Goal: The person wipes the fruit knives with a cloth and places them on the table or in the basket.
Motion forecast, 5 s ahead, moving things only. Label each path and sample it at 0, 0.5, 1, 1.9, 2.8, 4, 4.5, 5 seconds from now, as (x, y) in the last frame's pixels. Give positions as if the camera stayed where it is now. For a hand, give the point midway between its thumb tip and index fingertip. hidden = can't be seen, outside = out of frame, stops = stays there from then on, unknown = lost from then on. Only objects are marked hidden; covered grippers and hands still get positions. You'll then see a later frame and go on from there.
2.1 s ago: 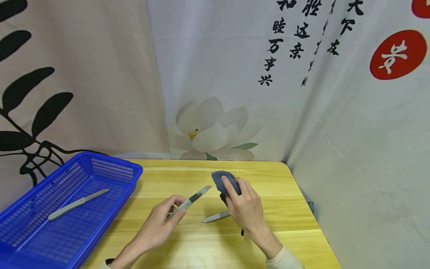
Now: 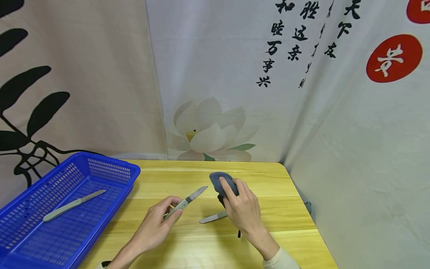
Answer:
blue-gray cloth: (223, 185) (204, 197) (199, 200) (216, 187) (197, 200) (223, 184) (228, 189) (207, 195)
right hand: (219, 187) (201, 201) (195, 204) (214, 189) (193, 204) (219, 186) (224, 189) (204, 198)

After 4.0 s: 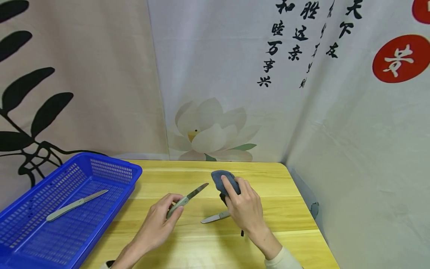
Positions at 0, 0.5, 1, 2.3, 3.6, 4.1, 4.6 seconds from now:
blue-gray cloth: (225, 183) (230, 188) (209, 194) (218, 187) (206, 198) (218, 190) (222, 188)
right hand: (221, 185) (225, 188) (206, 197) (214, 190) (202, 202) (215, 193) (219, 191)

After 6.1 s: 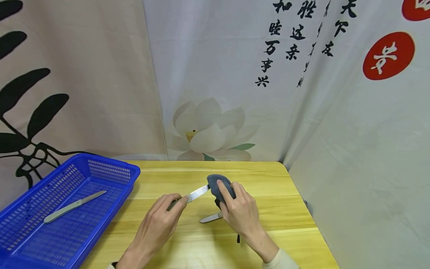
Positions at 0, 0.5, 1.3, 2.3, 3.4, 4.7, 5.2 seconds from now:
blue-gray cloth: (220, 188) (216, 190) (206, 197) (226, 185) (205, 196) (229, 192) (232, 193)
pale green fruit knife: (188, 198) (189, 196) (191, 197) (188, 197) (189, 197) (110, 180) (94, 191)
left hand: (182, 201) (183, 200) (184, 200) (181, 201) (181, 201) (103, 187) (87, 195)
right hand: (217, 190) (213, 193) (204, 201) (221, 188) (202, 201) (225, 195) (228, 195)

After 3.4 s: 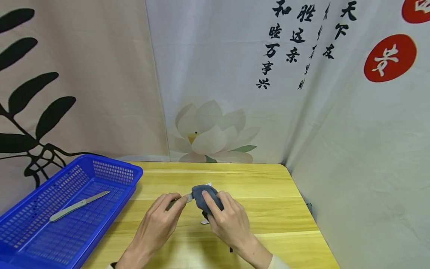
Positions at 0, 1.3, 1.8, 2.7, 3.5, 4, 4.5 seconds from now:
blue-gray cloth: (206, 197) (229, 194) (233, 195) (241, 194) (264, 198) stops
pale green fruit knife: (189, 197) (113, 180) (97, 190) hidden (87, 213) stops
pale green fruit knife: (205, 222) (205, 222) (205, 222) (205, 222) (205, 222) (242, 211) (231, 217)
left hand: (181, 201) (105, 186) (90, 194) (121, 181) (218, 202) (234, 219) (227, 220)
right hand: (202, 202) (226, 196) (229, 196) (237, 196) (259, 200) stops

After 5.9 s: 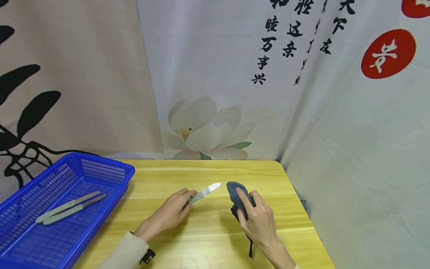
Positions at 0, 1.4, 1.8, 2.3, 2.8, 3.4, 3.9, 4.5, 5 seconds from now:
blue-gray cloth: (239, 196) (202, 194) (213, 188) (214, 187) (198, 198) (208, 189) (222, 180) (197, 199) (203, 193)
pale green fruit knife: (200, 195) (185, 200) (186, 201) (185, 197) (184, 203) (187, 203) (188, 204) (184, 207) (187, 204)
left hand: (191, 198) (179, 205) (179, 206) (180, 204) (184, 204) stops
right hand: (234, 197) (199, 198) (209, 190) (211, 190) (194, 202) (204, 192) (218, 182) (194, 203) (199, 196)

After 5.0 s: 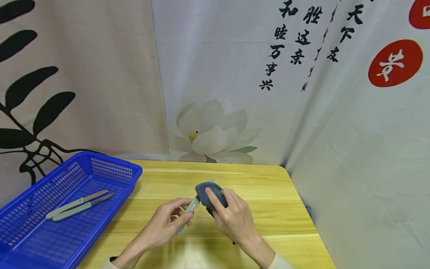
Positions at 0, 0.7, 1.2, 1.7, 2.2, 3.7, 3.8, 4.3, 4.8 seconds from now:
blue-gray cloth: (210, 194) (229, 182) (208, 196) (205, 200) (213, 191) (203, 200) (206, 198) (216, 189) (228, 185)
right hand: (205, 198) (224, 184) (205, 200) (201, 202) (209, 194) (200, 203) (201, 201) (212, 191) (224, 187)

